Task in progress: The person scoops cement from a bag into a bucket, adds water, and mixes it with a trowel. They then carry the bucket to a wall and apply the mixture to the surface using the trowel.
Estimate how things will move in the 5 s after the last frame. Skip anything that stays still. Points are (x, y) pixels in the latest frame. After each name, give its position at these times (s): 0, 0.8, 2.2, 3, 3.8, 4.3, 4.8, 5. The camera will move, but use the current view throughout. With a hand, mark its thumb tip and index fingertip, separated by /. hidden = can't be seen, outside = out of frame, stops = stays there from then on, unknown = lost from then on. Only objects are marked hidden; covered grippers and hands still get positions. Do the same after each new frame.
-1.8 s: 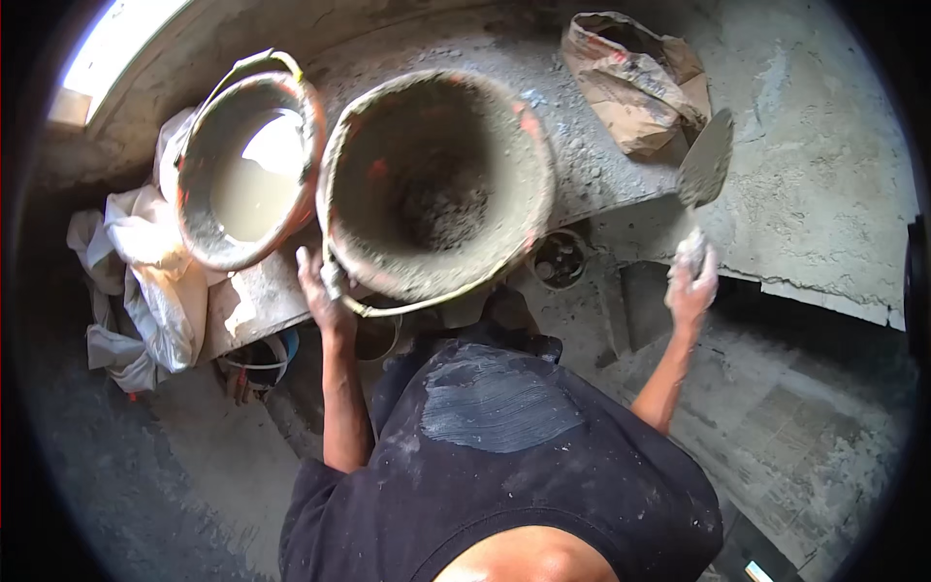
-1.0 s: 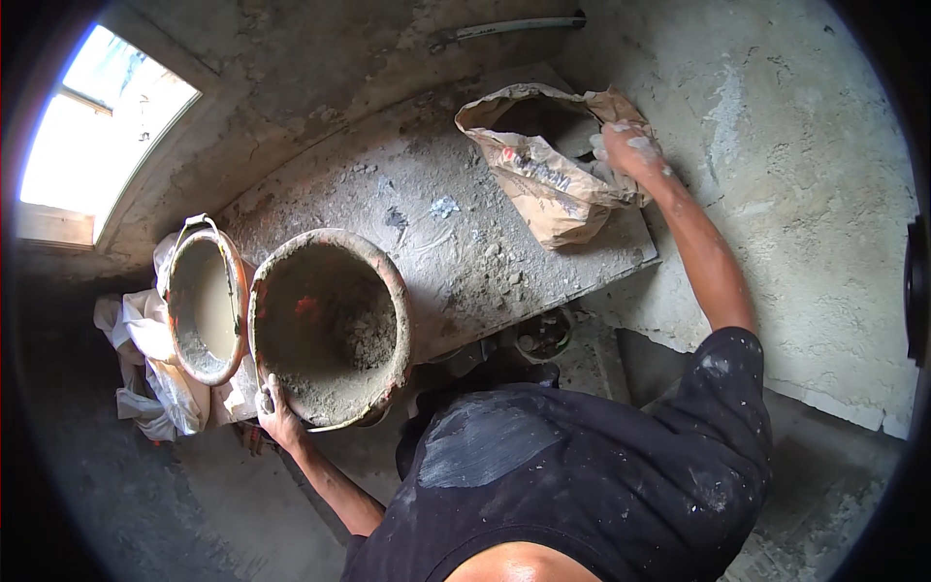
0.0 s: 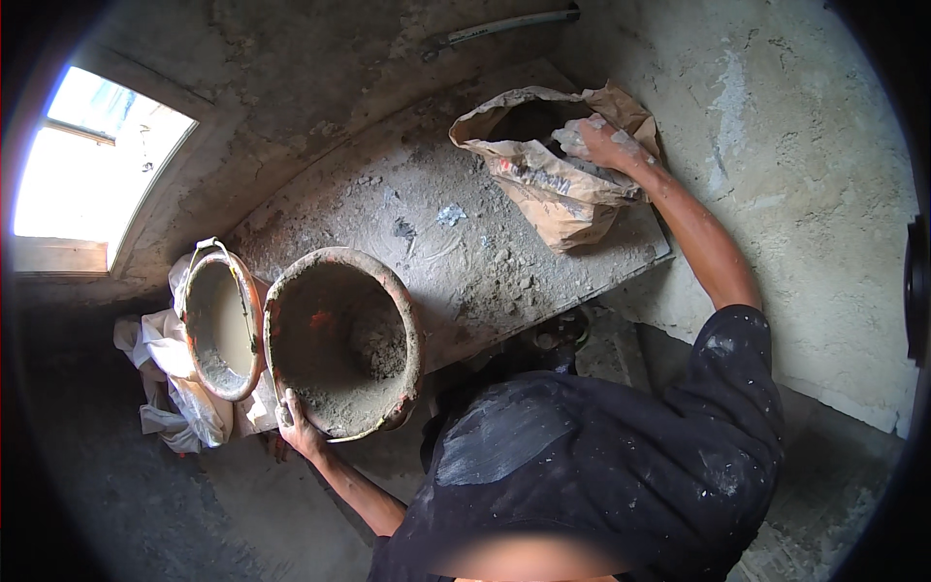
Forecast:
large mortar-caked bucket: (342, 345) (365, 322) (403, 296) stops
trowel with wooden handle: (550, 137) (620, 156) (406, 328) (405, 336) (403, 322) stops
orange water bucket: (223, 323) (223, 323) (223, 323) (223, 323) (246, 306) (252, 295) (252, 294) (239, 297)
left hand: (287, 393)/(290, 389) (293, 375)/(295, 380) (304, 361)/(293, 357) (303, 363)/(294, 362) (212, 350)/(206, 331) (231, 354)/(212, 328) (231, 349)/(224, 337) (218, 347)/(213, 342)
right hand: (568, 149)/(577, 134) (685, 214)/(692, 173) (448, 369)/(407, 341) (445, 364)/(412, 348) (402, 320)/(419, 269) (354, 294)/(360, 258) (260, 247)/(275, 230) (250, 251)/(267, 235)

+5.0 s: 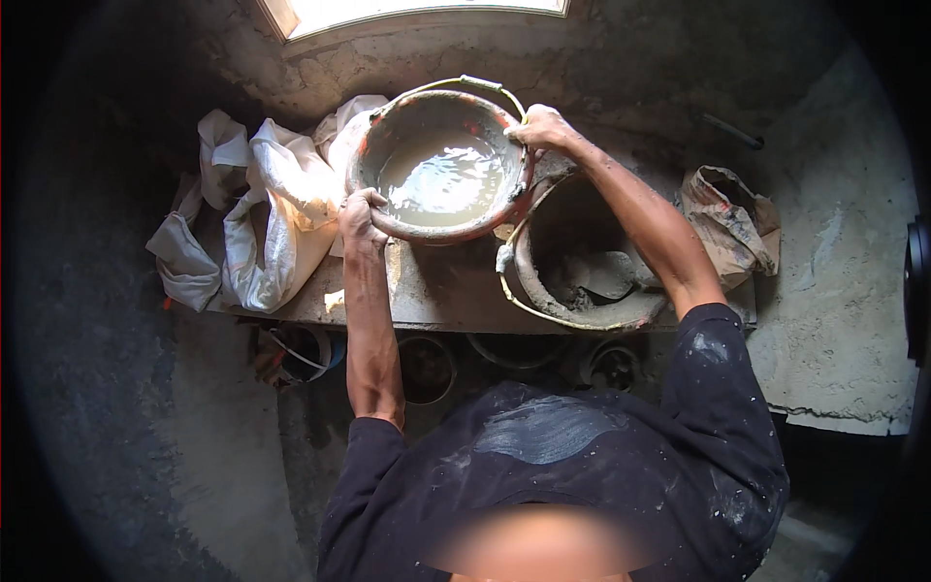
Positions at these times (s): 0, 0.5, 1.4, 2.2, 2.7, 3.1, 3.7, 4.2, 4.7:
orange water bucket: (439, 166) (455, 152) (478, 159) (482, 164) stops
left hand: (380, 194)/(372, 187) (372, 177)/(373, 161) (394, 182)/(383, 155) (406, 183)/(387, 161) (405, 186)/(382, 159) (406, 188)/(384, 162) (406, 190)/(386, 159) (406, 192)/(384, 164) (407, 191)/(390, 168)
right hand: (511, 134)/(525, 136) (554, 115)/(563, 128) (578, 144)/(586, 159) (581, 155)/(587, 173) stops

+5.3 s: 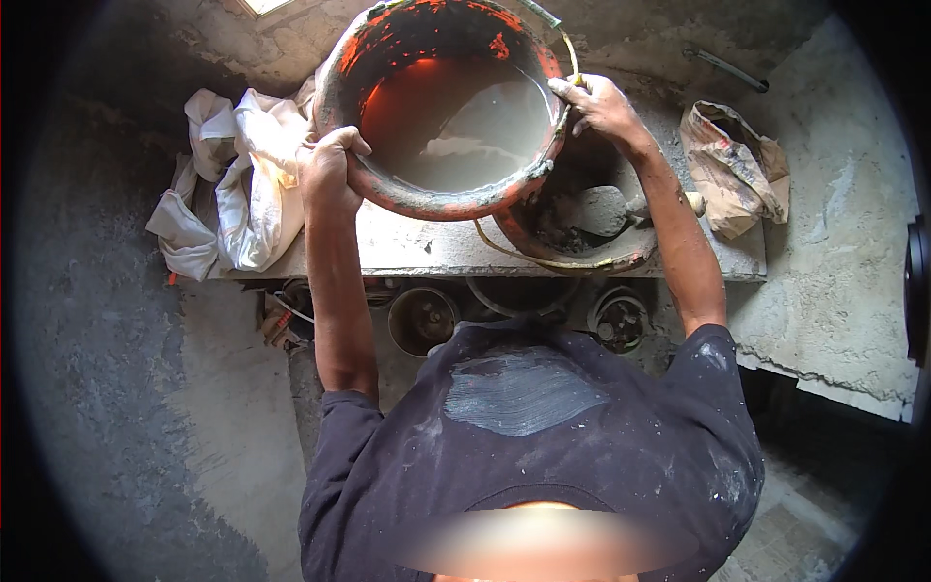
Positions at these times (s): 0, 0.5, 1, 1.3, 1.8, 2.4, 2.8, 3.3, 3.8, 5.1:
large mortar-caked bucket: (580, 204) (580, 204) (580, 204) (580, 204) (586, 201) (608, 234) (619, 236) (614, 227) (629, 238) (612, 238)
trowel with wooden handle: (605, 210) (605, 210) (605, 210) (606, 208) (623, 185) (616, 230) (642, 198) (639, 185) (652, 215) (621, 243)
orange water bucket: (441, 105) (428, 132) (414, 128) (404, 137) stops
left hand: (361, 139)/(346, 119) (345, 174)/(337, 141) (327, 154)/(330, 150) (485, 213)/(468, 198) (519, 202)/(496, 190) (548, 244)/(527, 231) (568, 243)/(547, 229) (564, 233)/(542, 221) (587, 243)/(567, 232) (555, 245)/(537, 232)
right hand: (553, 83)/(561, 100) (481, 86)/(500, 89) (512, 74)/(526, 58) (662, 213)/(671, 177) (688, 224)/(672, 182) (671, 262)/(654, 241) (687, 238)/(674, 206) (677, 235)/(669, 207) (680, 234)/(680, 234) (655, 261)/(670, 286)

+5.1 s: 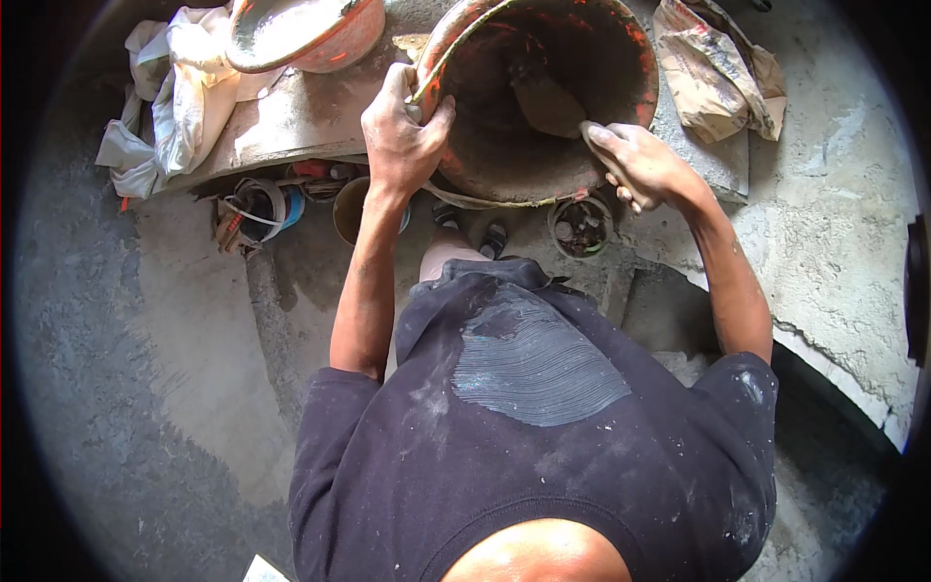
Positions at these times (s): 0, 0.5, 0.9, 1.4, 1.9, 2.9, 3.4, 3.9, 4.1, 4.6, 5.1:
large mortar-caked bucket: (535, 99) (550, 104) (571, 106) (574, 112) (553, 104) (593, 111) (564, 98) (580, 107) (576, 111) (573, 108) (563, 93)
trowel with wooden handle: (554, 111) (576, 104) (599, 125) (570, 133) (583, 108) (563, 131) (590, 92) (604, 107) (612, 83) (551, 136) (586, 83)
left hand: (451, 99)/(429, 84) (473, 95)/(449, 82) (500, 95)/(483, 75) (508, 87)/(492, 68) (466, 78)/(446, 58) (517, 73)/(496, 51) (476, 69)/(452, 55) (499, 77)/(478, 59) (507, 81)/(490, 60) (487, 74)/(468, 55) (479, 75)/(450, 57)
right hand: (593, 131)/(614, 165) (613, 117)/(639, 150) (636, 148)/(662, 153) (611, 161)/(606, 141) (633, 123)/(632, 156) (592, 153)/(606, 157) (628, 117)/(637, 146) (629, 133)/(650, 129) (628, 123)/(627, 121) (579, 134)/(580, 154) (609, 104)/(613, 129)

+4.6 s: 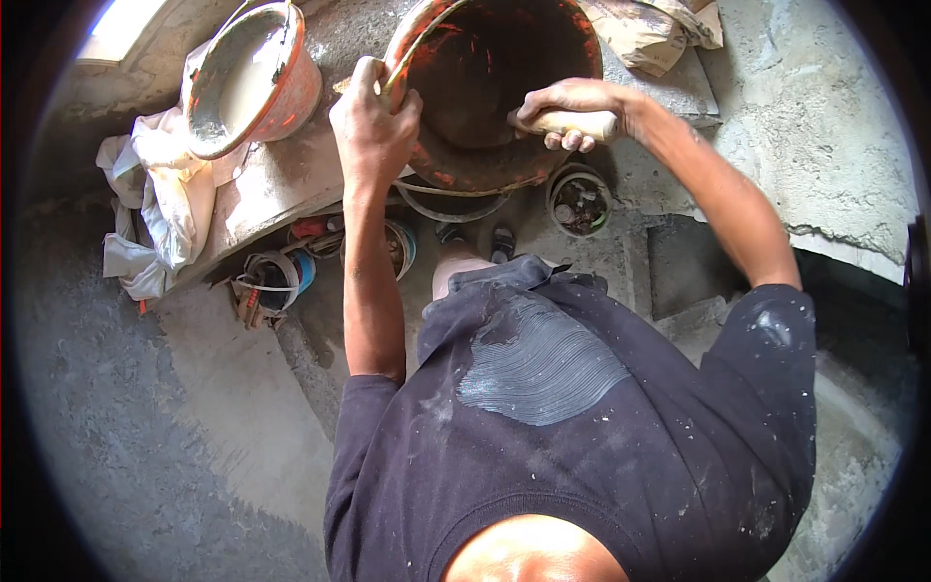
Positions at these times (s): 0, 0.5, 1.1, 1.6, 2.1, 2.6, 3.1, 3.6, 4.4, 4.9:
large mortar-caked bucket: (495, 90) (480, 81) (482, 82) (494, 85) (485, 83) (466, 83) (541, 174) (597, 389) (617, 520) (653, 525)
trowel with wooden handle: (498, 125) (511, 63) (491, 32) (520, 36) (504, 46) (476, 84) (554, 167) (599, 381) (611, 520) (643, 522)
left hand: (414, 90)/(391, 79) (409, 93)/(378, 87) (411, 97)/(384, 93) (425, 96)/(400, 86) (425, 102)/(391, 96) (389, 129)/(376, 117) (436, 198)/(425, 188) (530, 376)/(514, 374) (621, 511)/(625, 504) (662, 516)/(668, 509)
right hand: (522, 113)/(531, 132) (539, 75)/(553, 97) (561, 84)/(532, 56) (568, 91)/(560, 59) (554, 98)/(545, 67) (525, 125)/(519, 108) (580, 230)/(583, 205) (591, 417)/(607, 398) (589, 537)/(594, 530) (618, 537)/(626, 532)

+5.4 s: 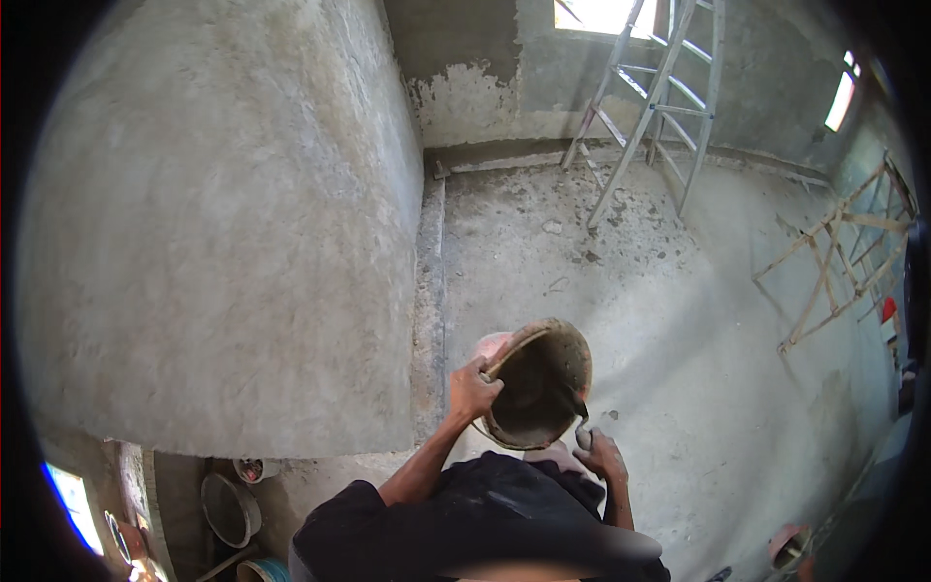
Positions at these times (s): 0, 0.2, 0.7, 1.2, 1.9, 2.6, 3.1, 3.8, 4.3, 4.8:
large mortar-caked bucket: (534, 383) (530, 335) (492, 234) (483, 149) (469, 95) (459, 103) (440, 110) (434, 106) (453, 93) (457, 90)
trowel with wooden handle: (570, 399) (572, 349) (525, 252) (518, 157) (463, 123) (464, 107) (554, 151) (473, 77) (458, 114) (446, 104)
left hand: (498, 381)/(491, 368) (492, 340)/(481, 329) (460, 243)/(449, 246) (458, 154)/(449, 155) (450, 96)/(442, 95) (436, 100)/(429, 99) (418, 103)/(414, 100) (414, 99)/(410, 98) (437, 88)/(433, 86) (439, 82)/(435, 81)
right hand: (575, 451)/(592, 437) (581, 394)/(592, 386) (554, 278)/(562, 274) (530, 171)/(537, 176) (482, 125)/(478, 130) (478, 116)/(471, 122) (536, 153)/(535, 156) (460, 86)/(468, 90) (458, 120)/(460, 123) (459, 109)/(454, 117)

